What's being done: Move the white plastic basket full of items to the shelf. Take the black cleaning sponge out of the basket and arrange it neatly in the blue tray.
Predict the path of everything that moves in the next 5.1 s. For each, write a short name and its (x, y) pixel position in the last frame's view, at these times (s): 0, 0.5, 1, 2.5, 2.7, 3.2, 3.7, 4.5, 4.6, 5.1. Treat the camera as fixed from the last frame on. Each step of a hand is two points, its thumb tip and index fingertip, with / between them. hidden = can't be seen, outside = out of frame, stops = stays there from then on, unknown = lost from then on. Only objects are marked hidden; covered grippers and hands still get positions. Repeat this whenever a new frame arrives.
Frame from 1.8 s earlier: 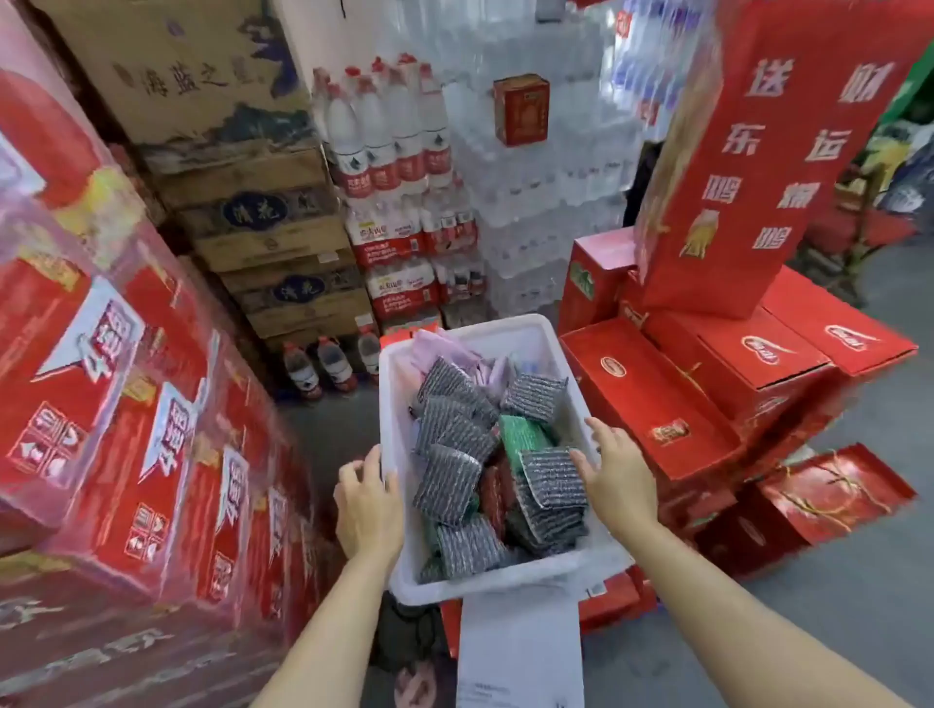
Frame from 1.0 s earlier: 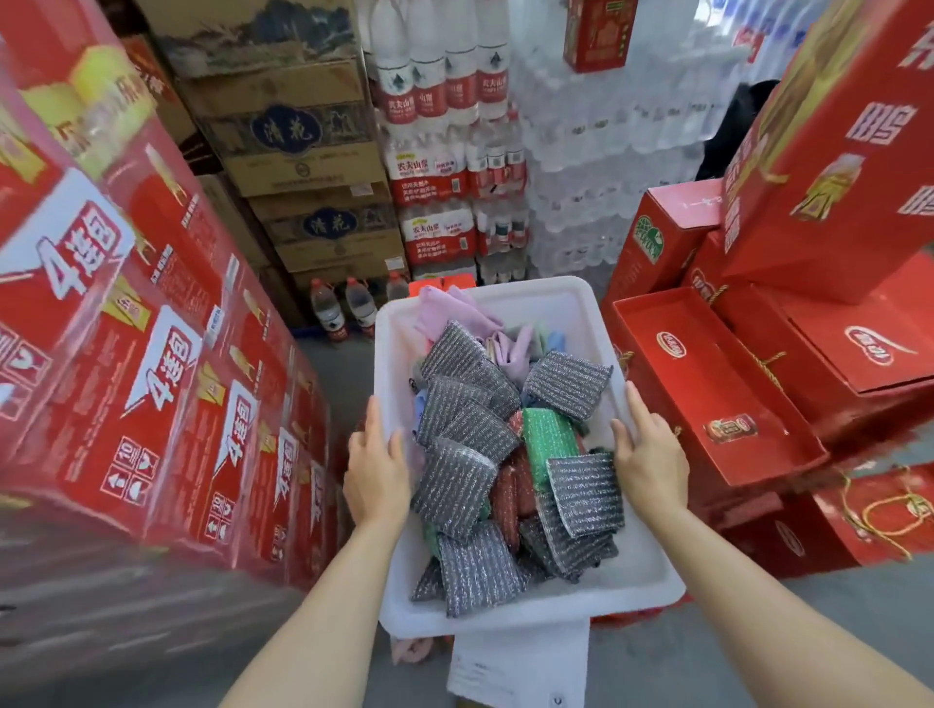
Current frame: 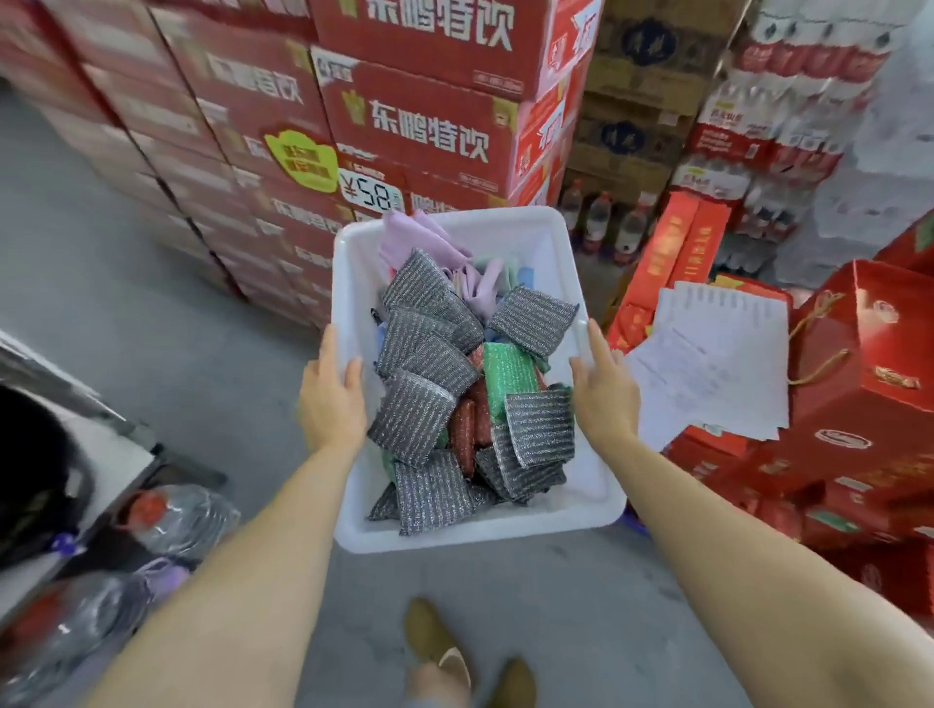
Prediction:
white plastic basket: (470, 377) (285, 307) (185, 220) outside outside outside outside outside outside outside
left hand: (353, 357)/(330, 328) (130, 308)/(90, 285) (36, 205)/outside outside outside outside outside outside outside outside
right hand: (579, 357)/(593, 319) (351, 243)/(357, 206) (223, 132)/(224, 101) outside outside outside outside outside outside outside

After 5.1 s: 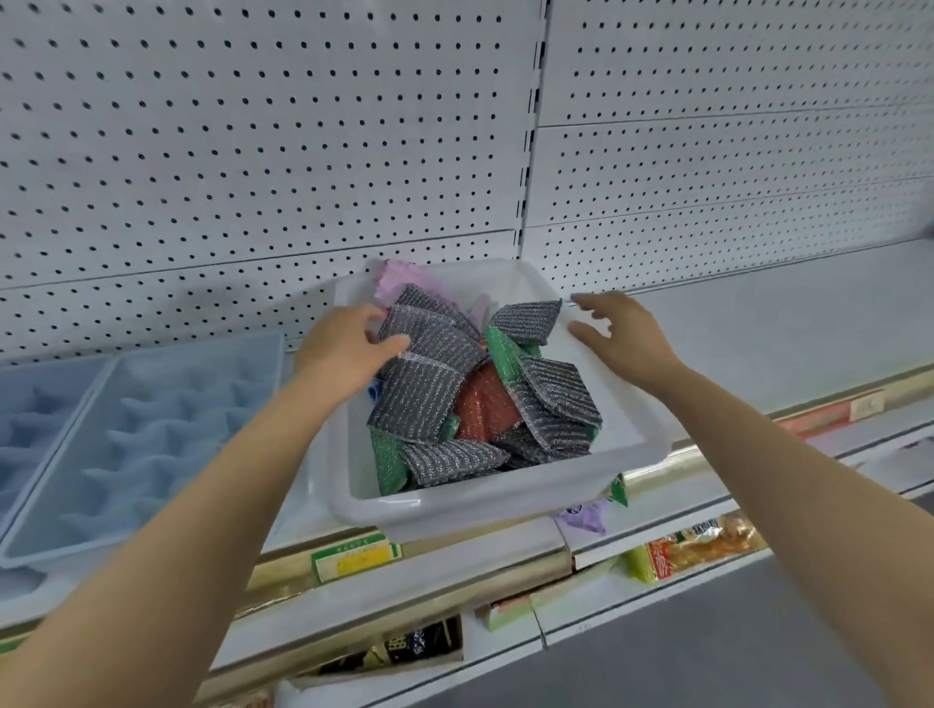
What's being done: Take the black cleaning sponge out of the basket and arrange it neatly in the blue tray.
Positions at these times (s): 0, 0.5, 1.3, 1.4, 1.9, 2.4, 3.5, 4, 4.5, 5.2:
black cleaning sponge: (417, 396) (422, 375) (121, 339) (80, 340) outside outside outside outside stops
black cleaning sponge: (560, 391) (561, 378) (239, 339) (204, 339) (53, 362) outside outside outside stops
left hand: (412, 335)/(381, 313) (426, 376)/(427, 307) (115, 329)/(130, 287) (75, 331)/(90, 293) outside outside outside outside (215, 334)/(226, 291) (456, 365)/(433, 307)
right hand: (569, 325)/(573, 300) (567, 374)/(546, 337) (250, 329)/(242, 290) (217, 329)/(208, 292) (69, 350)/(51, 322) outside outside outside/(14, 339) (268, 302)/(290, 263) (490, 323)/(509, 281)

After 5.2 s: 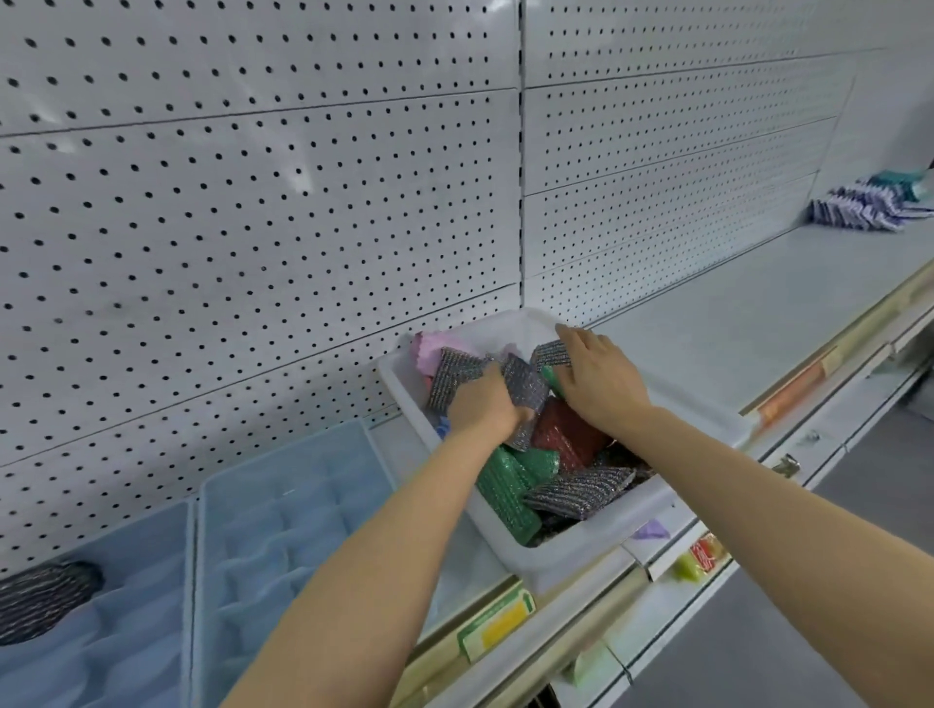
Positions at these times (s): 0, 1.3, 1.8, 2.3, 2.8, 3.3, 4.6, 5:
black cleaning sponge: (521, 397) (102, 470) (30, 595) (43, 574) (51, 589) stops
black cleaning sponge: hidden (215, 428) (54, 539) (79, 537) (128, 553) (118, 561) (135, 547) (135, 547)
left hand: (532, 408)/(491, 362) (105, 485)/(126, 413) (17, 600)/(62, 539) (80, 585)/(66, 534) (87, 589)/(83, 524) (96, 585)/(92, 527) (506, 395)/(485, 343) (494, 366)/(488, 342)
right hand: (560, 362)/(562, 323) (261, 407)/(248, 377) (120, 508)/(76, 479) (134, 509)/(95, 488) (174, 524)/(142, 504) (112, 547)/(135, 493) (557, 343)/(565, 319) (546, 363)/(557, 340)

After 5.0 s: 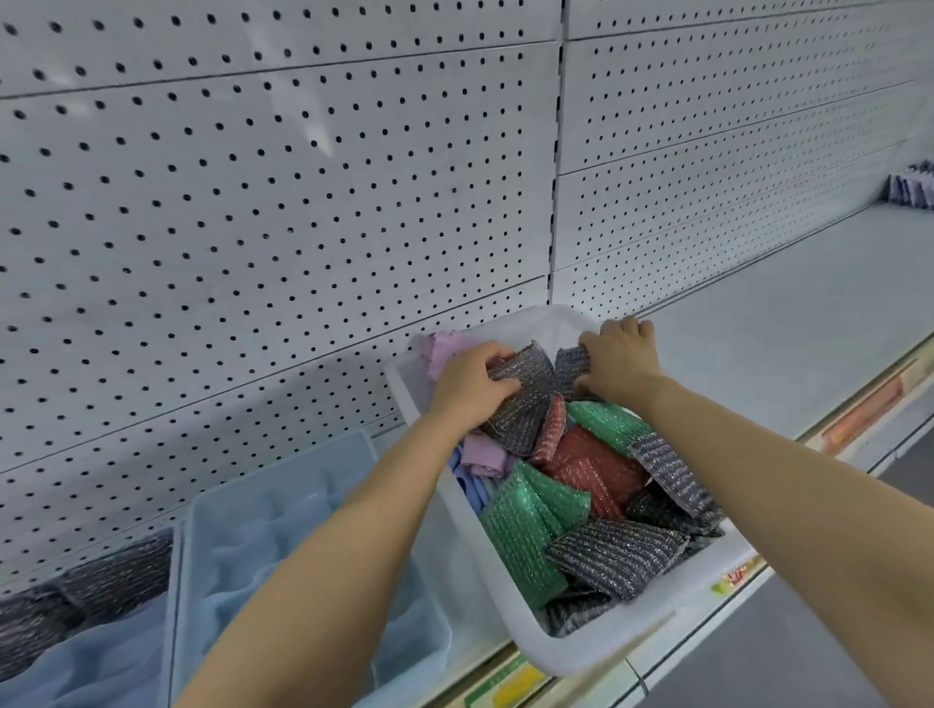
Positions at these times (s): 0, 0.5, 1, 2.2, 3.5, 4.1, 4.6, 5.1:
black cleaning sponge: (521, 388) (402, 370) (86, 488) (32, 617) outside stops
black cleaning sponge: (578, 371) (495, 336) (291, 417) (125, 581) (111, 585) stops
black cleaning sponge: (467, 389) (467, 389) (467, 389) (467, 389) (467, 389) (435, 333) (334, 368) (126, 439)
black cleaning sponge: hidden (491, 413) (491, 413) (491, 413) (491, 413) (491, 413) (474, 404) (435, 363)
left hand: (517, 380)/(511, 351) (403, 367)/(403, 331) (100, 481)/(98, 440) (92, 630)/(88, 540) (445, 410)/(437, 396) (426, 341)/(420, 343) (334, 371)/(323, 322) (115, 440)/(122, 403)
right hand: (577, 376)/(591, 348) (487, 345)/(476, 307) (259, 433)/(236, 393) (147, 580)/(110, 568) (483, 399)/(495, 350) (500, 351)/(491, 322) (468, 399)/(449, 364) (466, 343)/(448, 322)

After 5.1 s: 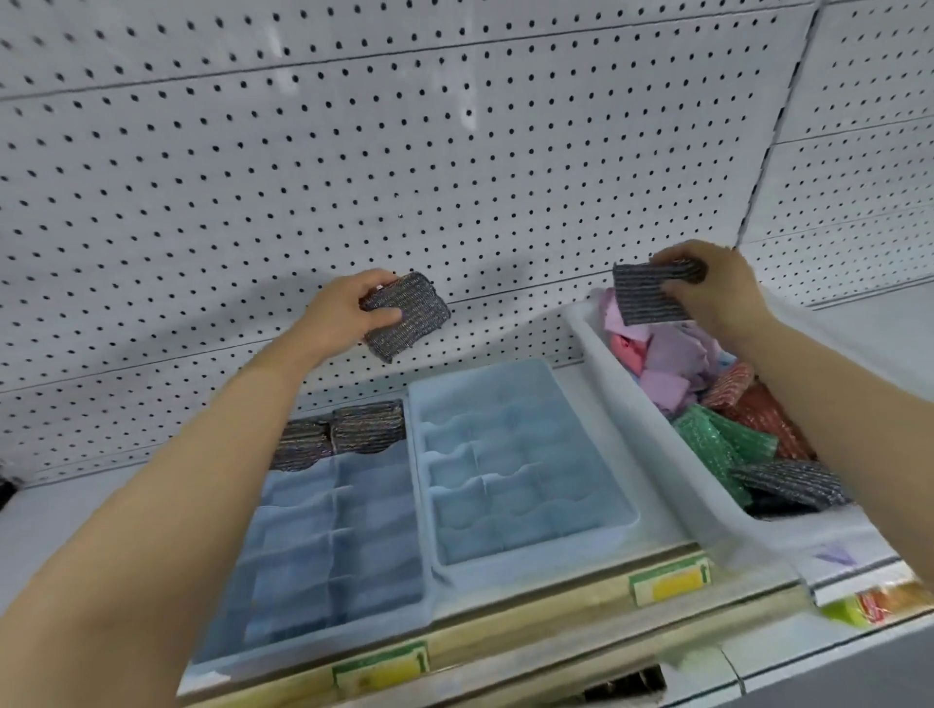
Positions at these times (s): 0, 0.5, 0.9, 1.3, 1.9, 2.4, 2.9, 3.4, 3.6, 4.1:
black cleaning sponge: (404, 315) (281, 449) (307, 450) (289, 454) (289, 454) (289, 454) (289, 454) (289, 454) (289, 454) hidden
black cleaning sponge: (654, 292) (375, 399) (310, 451) (264, 472) (285, 467) (292, 473) stops
black cleaning sponge: (792, 482) (792, 482) (792, 482) (792, 482) (792, 482) (792, 482) (792, 482) (772, 473) (769, 444) (583, 338)
black cleaning sponge: (881, 429) (881, 429) (881, 429) (881, 429) (881, 429) (881, 429) (881, 429) (849, 415) (866, 416) (723, 353)
left hand: (402, 313)/(406, 288) (286, 441)/(294, 428) (309, 474)/(303, 413) (253, 414)/(269, 393) (296, 475)/(285, 419) (359, 414)/(369, 364) (705, 422)/(693, 406) (839, 467)/(851, 458) (774, 427)/(819, 414) (589, 338)/(605, 307)
right hand: (672, 285)/(657, 265) (419, 386)/(412, 363) (359, 435)/(350, 415) (311, 453)/(294, 435) (299, 489)/(303, 429) (455, 402)/(462, 352) (745, 368)/(754, 327) (828, 419)/(859, 390) (892, 426)/(868, 392) (734, 347)/(744, 311)

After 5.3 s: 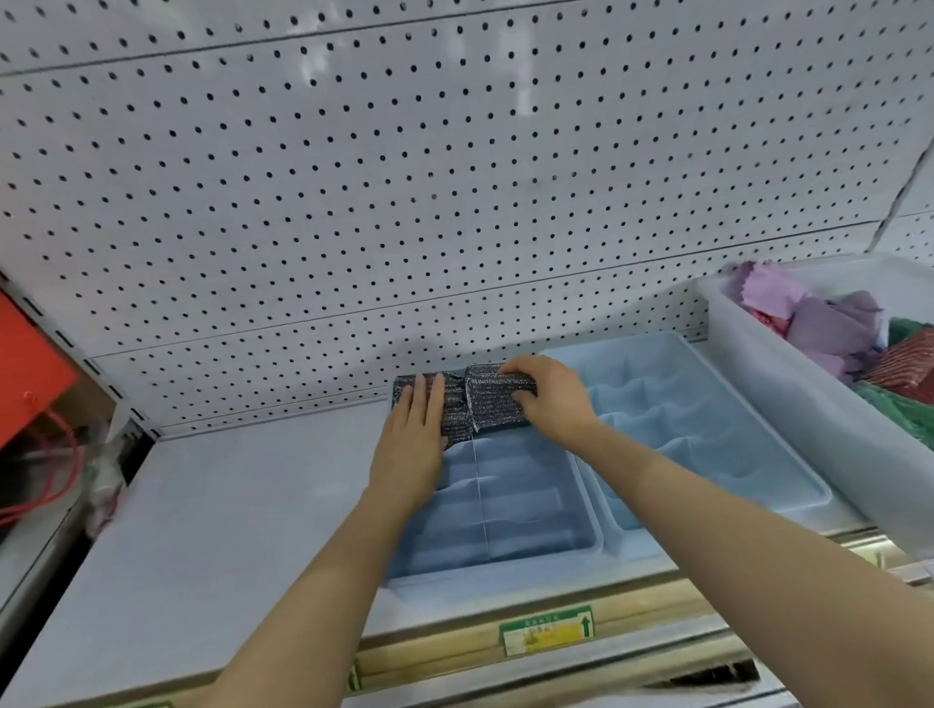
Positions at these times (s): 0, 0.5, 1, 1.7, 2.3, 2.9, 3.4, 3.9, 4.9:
black cleaning sponge: (442, 410) (440, 408) (447, 408) (423, 408) (423, 408) (423, 408) (423, 408) (423, 408) hidden
black cleaning sponge: (499, 399) (485, 400) (496, 399) (539, 394) (539, 394) (539, 394) (539, 394) hidden hidden
black cleaning sponge: hidden hidden hidden outside outside outside (727, 313) (522, 390) (445, 402)
black cleaning sponge: hidden hidden hidden hidden hidden outside (853, 333) (609, 353) (493, 402)
left hand: (446, 430)/(433, 378) (457, 436)/(433, 367) (461, 431)/(435, 372) (805, 378)/(799, 351) outside outside (705, 296)/(703, 265) (513, 387)/(519, 363) (479, 422)/(457, 369)
right hand: (519, 392)/(502, 371) (503, 399)/(484, 349) (500, 398)/(482, 359) (857, 321)/(864, 295) outside outside (900, 307)/(897, 265) (641, 357)/(631, 327) (522, 394)/(500, 380)

